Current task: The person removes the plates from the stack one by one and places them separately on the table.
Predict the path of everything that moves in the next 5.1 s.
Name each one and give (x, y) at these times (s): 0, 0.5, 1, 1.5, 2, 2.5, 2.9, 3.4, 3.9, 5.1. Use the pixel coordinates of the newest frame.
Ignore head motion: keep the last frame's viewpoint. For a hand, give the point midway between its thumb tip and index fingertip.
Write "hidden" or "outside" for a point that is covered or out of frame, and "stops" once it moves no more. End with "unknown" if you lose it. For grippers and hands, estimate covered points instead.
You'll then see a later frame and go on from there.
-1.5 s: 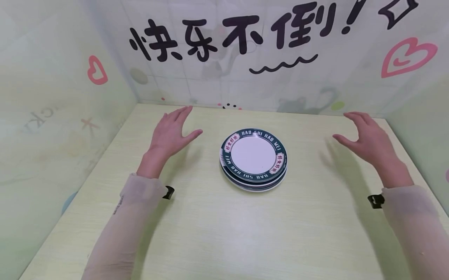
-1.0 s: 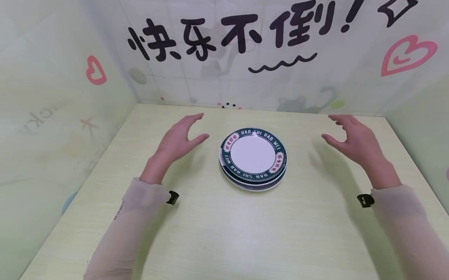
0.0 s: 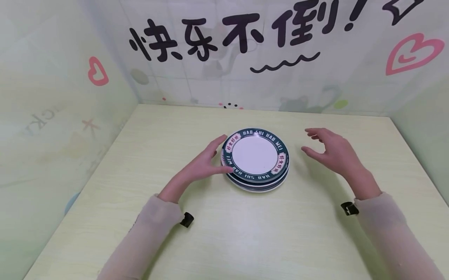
right hand: (299, 140) (289, 146) (283, 151) (277, 154) (274, 153) (273, 151) (274, 150) (274, 150) (275, 150) (277, 149)

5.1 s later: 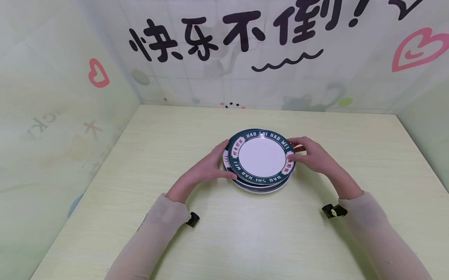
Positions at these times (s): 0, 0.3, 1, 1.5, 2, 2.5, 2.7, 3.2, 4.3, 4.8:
white plate with green lettered rim: (262, 157) (263, 157) (267, 159) (270, 159) (271, 159) (274, 157) (275, 156) (278, 151) (286, 145) (289, 142)
right hand: (280, 149) (282, 149) (285, 149) (286, 147) (288, 146) (293, 145) (294, 144) (297, 141) (308, 137) (311, 136)

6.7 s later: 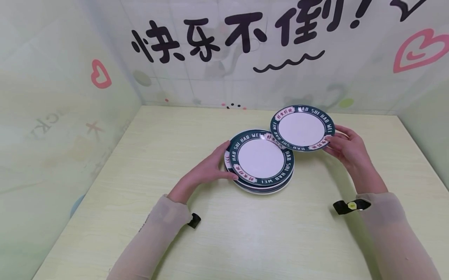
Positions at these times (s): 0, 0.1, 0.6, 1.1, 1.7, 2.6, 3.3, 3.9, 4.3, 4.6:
right hand: (321, 130) (321, 131) (321, 130) (321, 134) (319, 136) (318, 138) (323, 136) (316, 137) (311, 137) (306, 139)

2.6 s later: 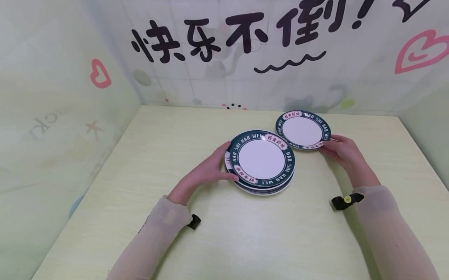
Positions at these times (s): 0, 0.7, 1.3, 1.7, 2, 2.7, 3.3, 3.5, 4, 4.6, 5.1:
white plate with green lettered rim: (262, 159) (262, 159) (262, 159) (262, 159) (262, 159) (262, 159) (262, 159) (261, 159) (265, 159) (270, 160) (273, 159)
right hand: (319, 139) (323, 137) (317, 138) (312, 138) (306, 140) (293, 146) (283, 150) (282, 150) (285, 151) (290, 150) (293, 150)

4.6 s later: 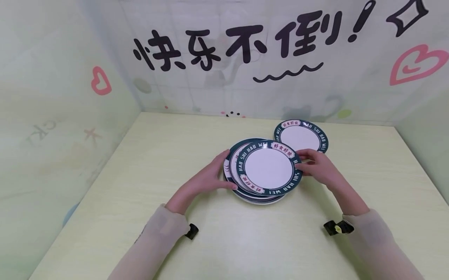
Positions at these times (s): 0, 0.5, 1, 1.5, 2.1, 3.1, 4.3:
white plate with green lettered rim: (269, 168) (272, 168) (274, 168) (276, 164) (283, 160) (301, 146) (314, 139)
right hand: (289, 159) (292, 159) (295, 158) (297, 155) (304, 153) (324, 145) (336, 140)

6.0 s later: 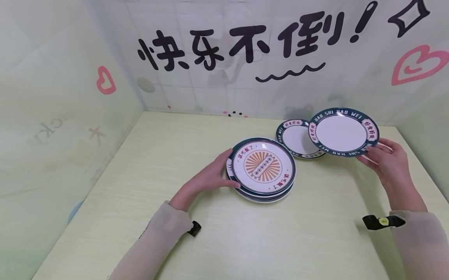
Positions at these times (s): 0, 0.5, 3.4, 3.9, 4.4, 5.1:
white plate with green lettered rim: (343, 133) (353, 133) (358, 140) stops

